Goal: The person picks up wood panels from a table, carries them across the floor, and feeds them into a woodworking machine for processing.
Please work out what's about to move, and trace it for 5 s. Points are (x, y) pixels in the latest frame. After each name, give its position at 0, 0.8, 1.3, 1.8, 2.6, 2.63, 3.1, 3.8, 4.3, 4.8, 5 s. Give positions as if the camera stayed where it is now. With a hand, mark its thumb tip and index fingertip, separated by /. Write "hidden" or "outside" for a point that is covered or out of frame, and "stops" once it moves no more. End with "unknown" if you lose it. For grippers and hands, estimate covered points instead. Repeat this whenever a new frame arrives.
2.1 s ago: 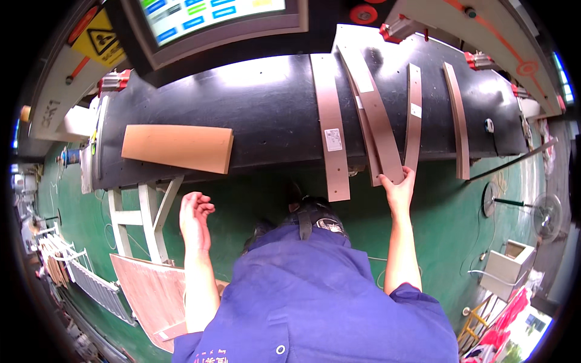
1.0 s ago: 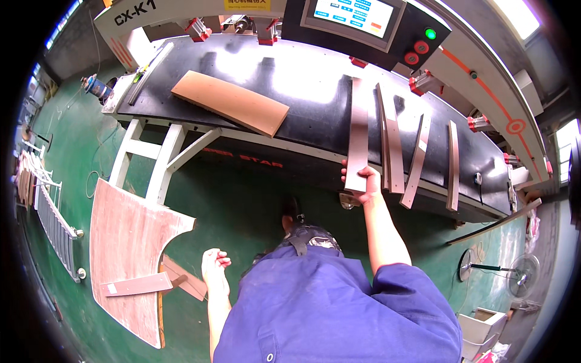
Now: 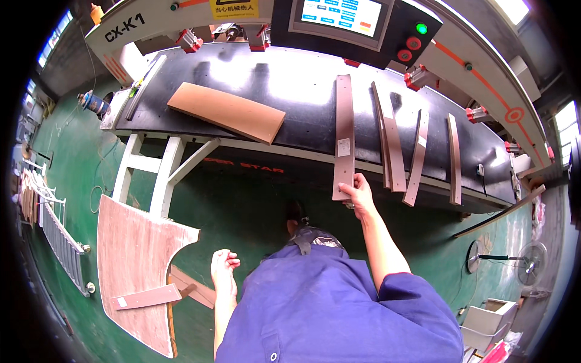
long brown labeled strip: (345, 136) (219, 174) (207, 233) (215, 239) (348, 138) (349, 138) (346, 132) (349, 124) (361, 135) (373, 139) (368, 132)
brown drilled strip with label: (147, 298) (147, 298) (147, 298) (147, 298) (151, 292) (151, 294) (137, 243) (210, 106) (225, 80) (238, 91) (235, 94)
left hand: (224, 252)/(228, 252) (153, 208)/(152, 198) (138, 243)/(126, 239) (153, 245)/(151, 241) (151, 281)/(153, 301) (150, 283)/(152, 298) (156, 261)/(139, 250) (196, 133)/(193, 109) (220, 88)/(227, 78) (234, 94)/(240, 90) (238, 100)/(237, 95)
right hand: (340, 184)/(345, 180) (327, 235)/(316, 220) (328, 218)/(325, 208) (339, 201)/(327, 196) (383, 178)/(382, 172) (382, 179)/(381, 173) (361, 186)/(370, 180) (362, 194)/(373, 178) (392, 198)/(397, 185) (373, 202)/(386, 194) (371, 182)/(386, 173)

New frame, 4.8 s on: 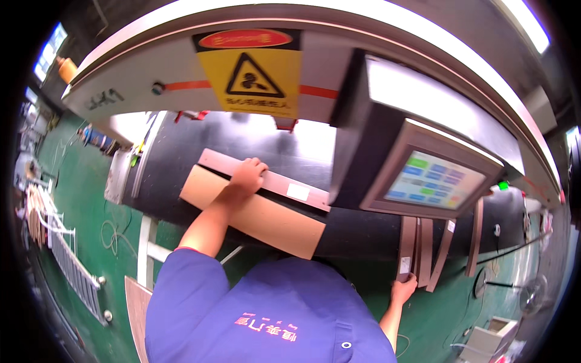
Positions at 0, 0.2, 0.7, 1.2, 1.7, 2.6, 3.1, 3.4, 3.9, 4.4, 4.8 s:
wide tan board: (254, 214) (248, 212) (242, 187) (239, 169) (237, 137) (242, 132) (242, 132) (242, 131) (237, 137) stops
brown drilled strip with label: (264, 180) (263, 190) (245, 163) (242, 143) hidden hidden hidden hidden hidden hidden hidden
left hand: (258, 176)/(264, 170) (265, 191)/(262, 183) (255, 164)/(247, 155) (264, 189)/(249, 165) (259, 146)/(242, 129) (261, 138)/(244, 123) (260, 136)/(246, 124) (261, 135)/(242, 122) (193, 127)/(166, 111) (171, 118)/(155, 93) (200, 151)/(193, 136)
right hand: (397, 282)/(410, 274) (399, 269)/(413, 260) (330, 235)/(337, 220) (327, 234)/(332, 219) (338, 233)/(343, 222) (325, 242)/(328, 230) (326, 243)/(329, 232) (325, 246)/(327, 236) (319, 242)/(319, 232) (321, 244)/(320, 234) (321, 259)/(319, 249)

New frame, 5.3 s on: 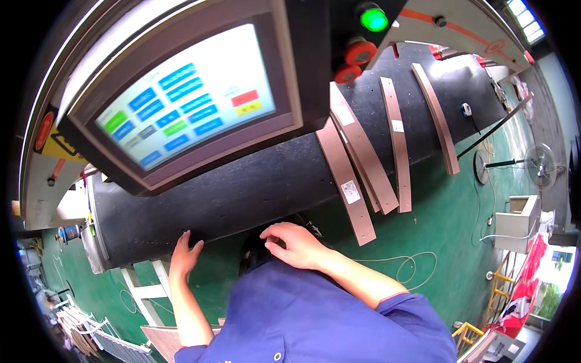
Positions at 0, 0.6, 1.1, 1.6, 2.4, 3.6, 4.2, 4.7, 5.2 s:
brown labeled wood strip: (361, 145) (356, 136) (356, 139) (324, 207) (275, 253) (264, 251) (262, 252) (263, 248) (261, 246)
brown labeled wood strip: (357, 163) (357, 163) (357, 163) (357, 163) (357, 163) (355, 148) (351, 146) stops
left hand: (201, 243)/(186, 231) (212, 235)/(188, 224) (213, 238)/(190, 226) (218, 207)/(214, 196) (178, 251)/(172, 244) (169, 244)/(164, 238) (170, 245)/(165, 239) (170, 240)/(165, 233) (169, 237)/(165, 229)
right hand: (269, 245)/(266, 236) (363, 171)/(374, 151) (365, 177)/(379, 156) (366, 238)/(366, 208) (362, 225)/(361, 216) (373, 207)/(381, 187) (372, 210)/(373, 193) (391, 206)/(390, 199) (393, 209)/(398, 201)

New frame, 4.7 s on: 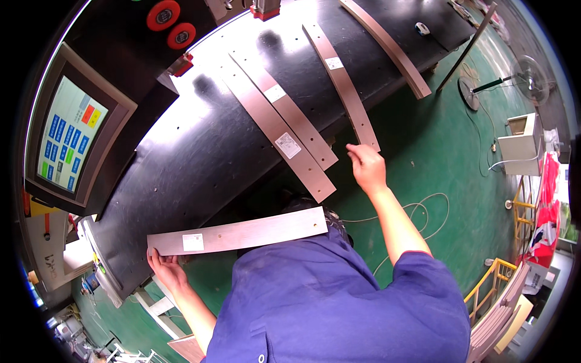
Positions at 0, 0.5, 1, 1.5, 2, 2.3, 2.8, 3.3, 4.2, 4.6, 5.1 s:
wide tan board: (89, 213) (89, 213) (89, 213) (89, 213) (89, 213) (89, 213) (89, 213) (89, 213) (118, 188) (129, 233) (136, 243)
brown labeled wood strip: (238, 235) (236, 233) (239, 234) (239, 236) (240, 238) (239, 238) (215, 237) (175, 205) (226, 178) (213, 159) (170, 182)
brown labeled wood strip: (285, 107) (285, 107) (285, 107) (285, 107) (287, 102) (288, 95) (314, 76) (245, 126) stops
narrow brown labeled strip: (345, 86) (341, 87) (337, 85) (312, 78) (304, 83) (301, 80) (324, 66) (250, 116) stops
brown drilled strip with label: hidden hidden hidden hidden hidden hidden (96, 177) (96, 177) (114, 201) (125, 213) (136, 218)
left hand: (152, 251)/(149, 246) (151, 249)/(147, 243) (153, 250)/(150, 246) (157, 262)/(155, 258) (163, 270)/(160, 265) (167, 274)/(164, 270) (159, 272)/(157, 267) (130, 222)/(131, 218) (123, 159)/(124, 158) (143, 210)/(136, 210) (169, 210)/(149, 207)
right hand: (356, 153)/(351, 146) (364, 157)/(368, 146) (362, 153)/(362, 137) (334, 136)/(346, 111) (301, 126)/(314, 104) (315, 113)/(322, 98) (345, 86)/(353, 75) (223, 212)/(204, 181) (257, 232)/(266, 197) (248, 199)/(250, 165) (197, 204)/(188, 179)

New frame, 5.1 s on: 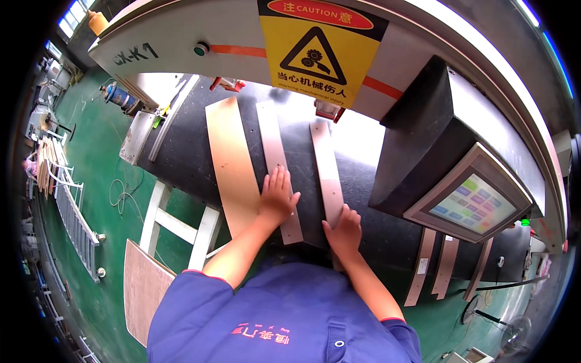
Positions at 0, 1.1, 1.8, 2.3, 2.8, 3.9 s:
brown labeled wood strip: (330, 186) (331, 190) (325, 187) (334, 191) (351, 213) (369, 219)
brown drilled strip with label: (276, 168) (312, 184) (306, 184) (302, 187) (295, 196) (287, 203)
left hand: (297, 194)/(286, 171) (317, 213)/(318, 192) (307, 222)/(298, 199) (299, 255)/(286, 226) (278, 252)/(284, 234) (289, 254)/(275, 235)
right hand: (328, 224)/(345, 206) (325, 216)/(337, 198) (311, 224)/(334, 202) (323, 239)/(351, 213) (353, 244)/(343, 237) (331, 260)/(356, 252)

